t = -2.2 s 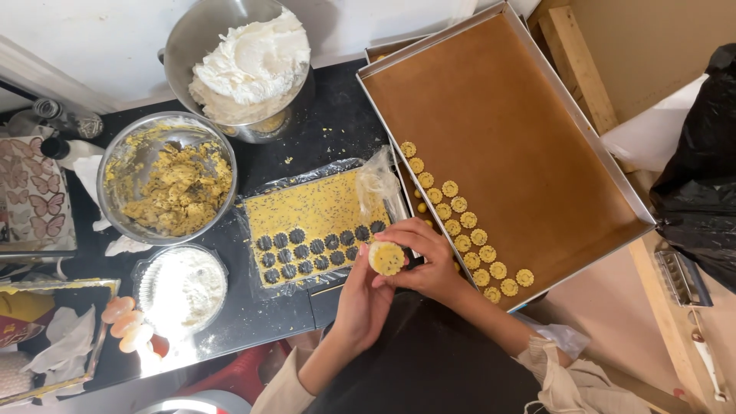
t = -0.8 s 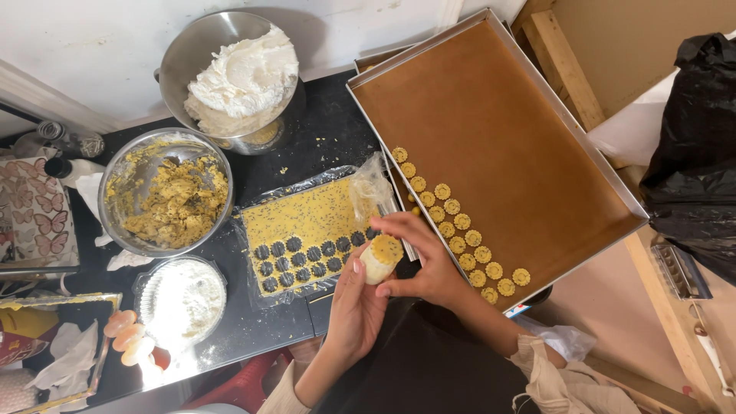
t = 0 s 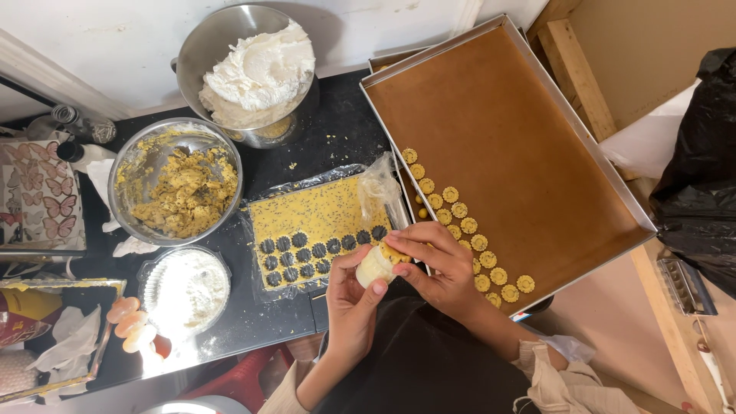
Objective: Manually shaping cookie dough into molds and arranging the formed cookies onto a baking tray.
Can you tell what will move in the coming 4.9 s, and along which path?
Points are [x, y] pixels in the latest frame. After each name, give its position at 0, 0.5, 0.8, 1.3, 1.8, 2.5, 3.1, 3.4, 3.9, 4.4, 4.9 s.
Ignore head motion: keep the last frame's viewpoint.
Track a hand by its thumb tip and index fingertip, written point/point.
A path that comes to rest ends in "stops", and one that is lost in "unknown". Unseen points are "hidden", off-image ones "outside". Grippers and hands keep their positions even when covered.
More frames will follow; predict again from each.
cream plastic cookie mold: [376, 267] [376, 276] [375, 277] [380, 286] [380, 283] [383, 257] [374, 270] [378, 280] [360, 280] [311, 278] [311, 277]
round yellow seeded cookie: [394, 252] [392, 257] [390, 257] [396, 267] [397, 263] [392, 245] [390, 247] [393, 256] [400, 223] [447, 173] [443, 180]
left hand: [383, 284]/[366, 253] [396, 293]/[362, 272] [390, 288]/[358, 278] [391, 293]/[394, 309] [383, 287]/[401, 305] [374, 269]/[398, 249] [381, 286]/[361, 256] [391, 301]/[360, 267] [369, 296]/[344, 266] [305, 286]/[306, 271] [302, 285]/[302, 270]
right hand: [391, 270]/[392, 237] [392, 276]/[391, 242] [390, 293]/[392, 241] [397, 288]/[395, 258] [395, 284]/[394, 251] [404, 240]/[388, 232] [399, 277]/[401, 232] [401, 273]/[395, 248] [422, 215]/[405, 215] [444, 172]/[445, 171] [446, 177]/[449, 169]

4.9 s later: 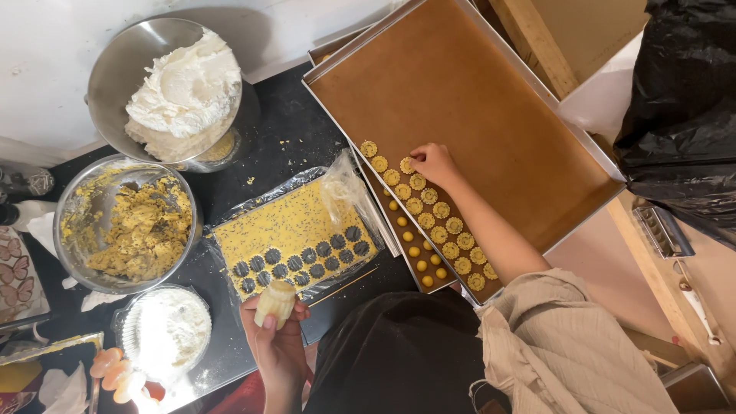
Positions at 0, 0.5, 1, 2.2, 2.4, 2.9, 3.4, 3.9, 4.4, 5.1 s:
cream plastic cookie mold: [276, 304] [278, 305] [283, 305] [311, 368] [301, 387] [267, 405] outside [168, 334] [148, 334] [118, 386]
left hand: [266, 316]/[267, 297] [270, 317]/[273, 298] [273, 318]/[277, 299] [280, 395]/[315, 321] outside/[308, 346] outside/[271, 371] outside/[219, 395] outside/[202, 393] outside outside
right hand: [410, 162]/[412, 152] [408, 166]/[410, 158] [406, 166]/[409, 159] [322, 374]/[286, 361] [314, 384]/[275, 379] [283, 409]/[237, 406] outside [170, 348]/[162, 328] [150, 341]/[137, 327] [102, 369]/[103, 389]

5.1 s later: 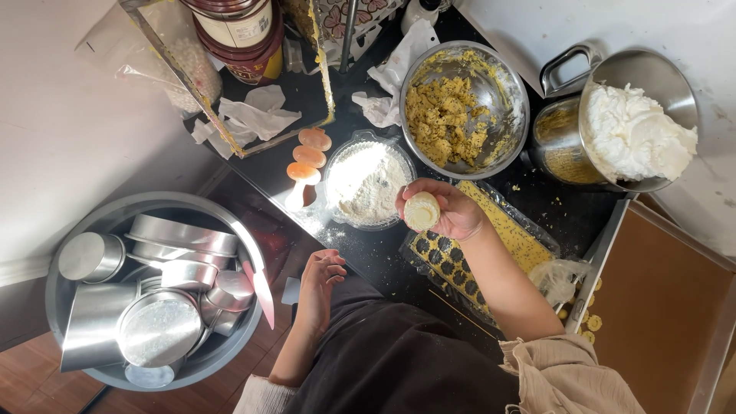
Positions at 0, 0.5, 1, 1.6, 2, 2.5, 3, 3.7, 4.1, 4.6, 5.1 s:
cream plastic cookie mold: [422, 210] [384, 202] [356, 204] [369, 184] [382, 193] [384, 200] [389, 200] [459, 206] [462, 220] [471, 207] [465, 208]
left hand: [326, 260]/[335, 253] [331, 218]/[327, 211] [334, 217]/[332, 212] [334, 217]/[332, 211] [333, 215]/[331, 211] [333, 215]/[331, 210] [331, 216]/[328, 210] [324, 237]/[324, 232] [335, 243]/[335, 237] [347, 246]/[349, 241] [344, 247]/[347, 243]
right hand: [444, 197]/[407, 194] [375, 210]/[380, 195] [357, 201]/[355, 190] [364, 190]/[368, 177] [378, 197]/[375, 181] [375, 210]/[380, 188] [380, 211]/[383, 191] [478, 212]/[458, 190] [462, 223]/[459, 211] [461, 215]/[473, 198] [458, 219]/[466, 201]

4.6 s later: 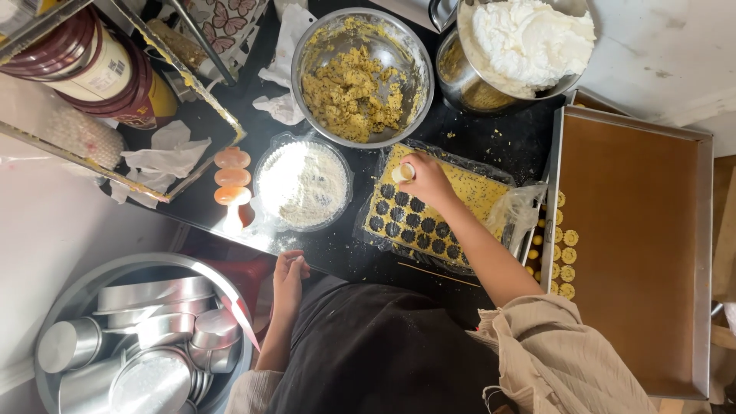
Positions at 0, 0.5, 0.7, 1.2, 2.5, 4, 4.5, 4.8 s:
cream plastic cookie mold: [404, 174] [400, 177] [400, 176] [396, 175] [390, 174] [527, 301] [609, 326] [606, 317]
round yellow seeded cookie: hidden hidden hidden hidden hidden [531, 299] [626, 327] [625, 316]
left hand: [301, 258]/[303, 252] [299, 260]/[302, 254] [297, 260]/[300, 255] [303, 259]/[305, 253] [395, 186]/[386, 170] [506, 281]/[524, 280] [590, 313]/[599, 303] [604, 331]/[601, 298]
right hand: [398, 185]/[403, 164] [397, 190]/[398, 170] [400, 191]/[395, 164] [402, 187]/[392, 167] [390, 176]/[392, 170] [520, 308]/[548, 286] [602, 354]/[632, 295] [650, 361]/[694, 339]

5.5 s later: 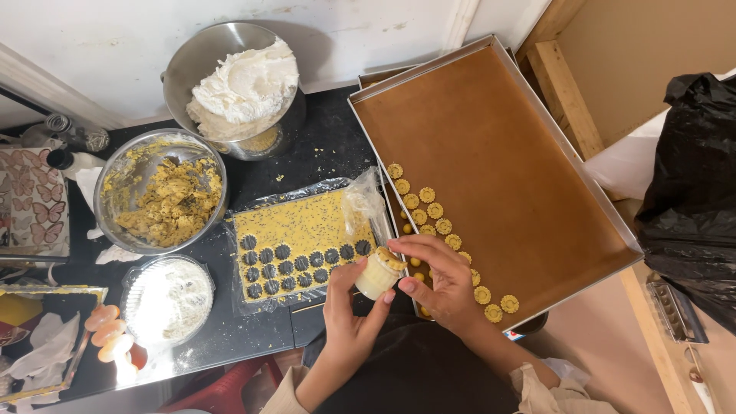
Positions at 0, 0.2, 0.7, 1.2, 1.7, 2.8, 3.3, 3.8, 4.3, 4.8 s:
cream plastic cookie mold: [378, 275] [379, 277] [372, 274] [367, 266] [371, 285] [298, 291] [308, 289] [308, 288] [292, 289] [283, 326]
round yellow seeded cookie: [390, 259] [391, 261] [389, 254] [387, 252] [390, 272] [428, 179] [419, 183] [418, 184] [414, 187] [409, 191]
thin wooden skewer: [309, 307] [309, 307] [309, 307] [309, 307] [309, 307] [309, 307] [309, 307] [309, 307] [309, 307] [354, 298]
left hand: [388, 292]/[362, 261] [384, 294]/[365, 273] [377, 293]/[371, 279] [369, 286]/[356, 263] [382, 300]/[364, 299] [312, 300]/[290, 292] [318, 301]/[299, 291] [318, 301]/[298, 289] [279, 305]/[274, 280] [262, 340]/[278, 303]
right hand: [401, 281]/[395, 248] [393, 283]/[391, 249] [405, 262]/[388, 248] [389, 272]/[382, 247] [382, 296]/[379, 261] [421, 182]/[419, 178] [415, 185]/[417, 179] [414, 187]/[417, 179] [394, 198]/[395, 195] [317, 318]/[318, 320]

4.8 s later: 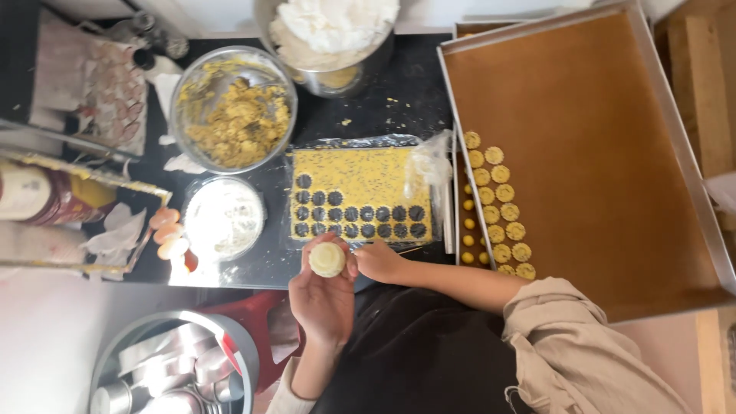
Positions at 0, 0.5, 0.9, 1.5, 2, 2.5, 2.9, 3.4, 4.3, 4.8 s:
cream plastic cookie mold: [327, 259] [335, 293] [347, 312] [345, 310] [350, 310] [353, 311] [355, 311] [353, 312] [356, 316] [360, 320]
thin wooden skewer: [393, 253] [403, 264] [424, 358] [475, 338] [512, 324] [510, 322] [512, 320] [482, 307] [482, 305] [509, 308]
left hand: [305, 265]/[327, 236] [308, 286]/[341, 268] [313, 296]/[355, 285] [315, 286]/[356, 294] [321, 286]/[361, 294] [326, 286]/[366, 294] [327, 288]/[368, 293] [324, 289]/[365, 291] [328, 290]/[373, 296] [338, 290]/[380, 305]
right hand: [353, 261]/[353, 264] [392, 244]/[391, 241] [409, 334]/[402, 326] [561, 288]/[503, 275] [611, 331]/[550, 312] [610, 327]/[549, 309] [612, 327]/[551, 306] [579, 297]/[520, 298] [582, 290]/[526, 293] [610, 301]/[550, 293]

